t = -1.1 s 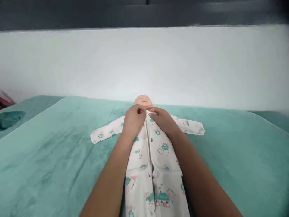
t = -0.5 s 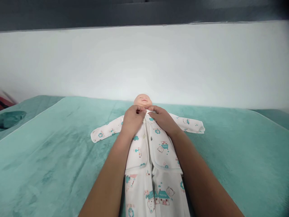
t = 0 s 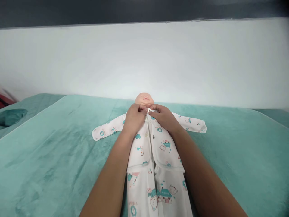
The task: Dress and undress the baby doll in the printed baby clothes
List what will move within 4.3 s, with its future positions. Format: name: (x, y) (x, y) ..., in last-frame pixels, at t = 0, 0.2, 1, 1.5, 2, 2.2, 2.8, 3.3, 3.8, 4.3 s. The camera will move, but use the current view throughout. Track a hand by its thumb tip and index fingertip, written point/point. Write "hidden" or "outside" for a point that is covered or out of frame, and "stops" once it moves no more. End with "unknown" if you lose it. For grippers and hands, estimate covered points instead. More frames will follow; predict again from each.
left hand: (147, 109)/(147, 113) (148, 109)/(147, 114) (140, 110)/(146, 108) (144, 119)/(146, 121) (146, 121)/(145, 123) (146, 120)/(146, 121) (145, 120)/(145, 120) (147, 120)/(146, 121) (143, 126)/(142, 121) (142, 126)/(141, 125)
right hand: (149, 112)/(148, 113) (150, 112)/(148, 112) (153, 108)/(149, 108) (153, 124)/(163, 127) (149, 119)/(151, 123) (148, 118)/(150, 123) (149, 121)/(150, 123) (146, 126)/(149, 123) stops

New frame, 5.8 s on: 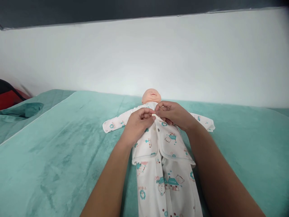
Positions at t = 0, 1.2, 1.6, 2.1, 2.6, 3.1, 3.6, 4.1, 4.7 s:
left hand: (157, 118)/(156, 115) (150, 115)/(151, 113) (154, 129)/(156, 130) (157, 132)/(156, 134) (164, 132)/(163, 133) (164, 133)/(160, 134) (163, 134)/(160, 135) (166, 134)/(158, 130) (165, 136)/(161, 130)
right hand: (156, 115)/(157, 114) (156, 110)/(156, 111) (154, 131)/(163, 133) (162, 136)/(166, 142) (164, 135)/(167, 136) (166, 134)/(165, 133) (165, 135)/(164, 132) (162, 138)/(160, 134) (160, 142)/(156, 136)

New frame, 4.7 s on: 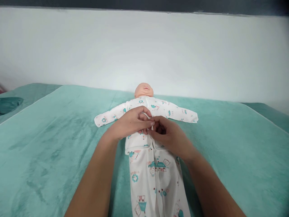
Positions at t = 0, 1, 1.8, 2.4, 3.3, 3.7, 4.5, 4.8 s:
right hand: (150, 131)/(147, 126) (157, 127)/(155, 121) (156, 129)/(154, 127) (156, 128)/(154, 128) (153, 123)/(154, 128) (153, 120)/(154, 129) (154, 119)/(157, 130) (154, 119)/(157, 130)

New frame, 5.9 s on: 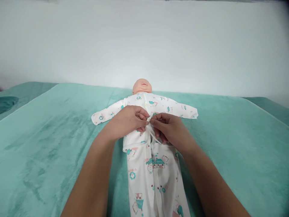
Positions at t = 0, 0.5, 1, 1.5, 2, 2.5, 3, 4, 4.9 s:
left hand: (148, 124)/(149, 119) (148, 126)/(147, 123) (147, 125)/(144, 127) (149, 118)/(146, 119) (146, 121)/(148, 119) (147, 109)/(146, 112) (144, 105)/(143, 106) (148, 102)/(149, 96) (125, 104)/(124, 100)
right hand: (151, 120)/(152, 127) (151, 121)/(151, 126) (150, 122)/(151, 126) (151, 121)/(151, 125) (150, 119)/(153, 124) (144, 132)/(154, 137) (155, 142)/(163, 147) (150, 108)/(149, 96) (183, 110)/(191, 106)

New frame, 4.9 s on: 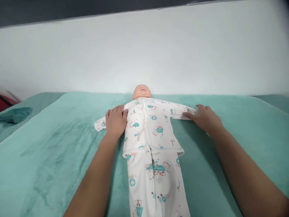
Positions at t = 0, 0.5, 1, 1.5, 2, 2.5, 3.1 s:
left hand: (126, 110)/(125, 106) (103, 121)/(100, 112) (94, 121)/(93, 112) (115, 117)/(115, 111) (111, 124)/(103, 117) outside outside

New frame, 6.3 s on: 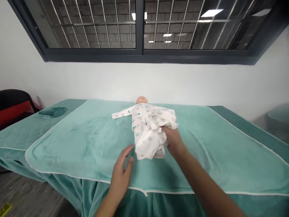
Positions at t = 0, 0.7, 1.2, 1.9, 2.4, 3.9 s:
white printed baby shirt: (142, 114) (145, 111) (141, 111) (142, 110) (141, 108) (142, 107)
crumpled cream baby clothes: (155, 134) (190, 131) stops
left hand: (131, 158)/(132, 148) (137, 106)/(140, 102) (138, 106)/(143, 103) (138, 106)/(143, 103) (142, 106)/(143, 106) (143, 114)/(145, 112)
right hand: (160, 127)/(161, 118) (162, 108)/(163, 103) (141, 104)/(144, 105) (145, 102)/(145, 103) (144, 102)/(143, 103) (142, 105)/(146, 111)

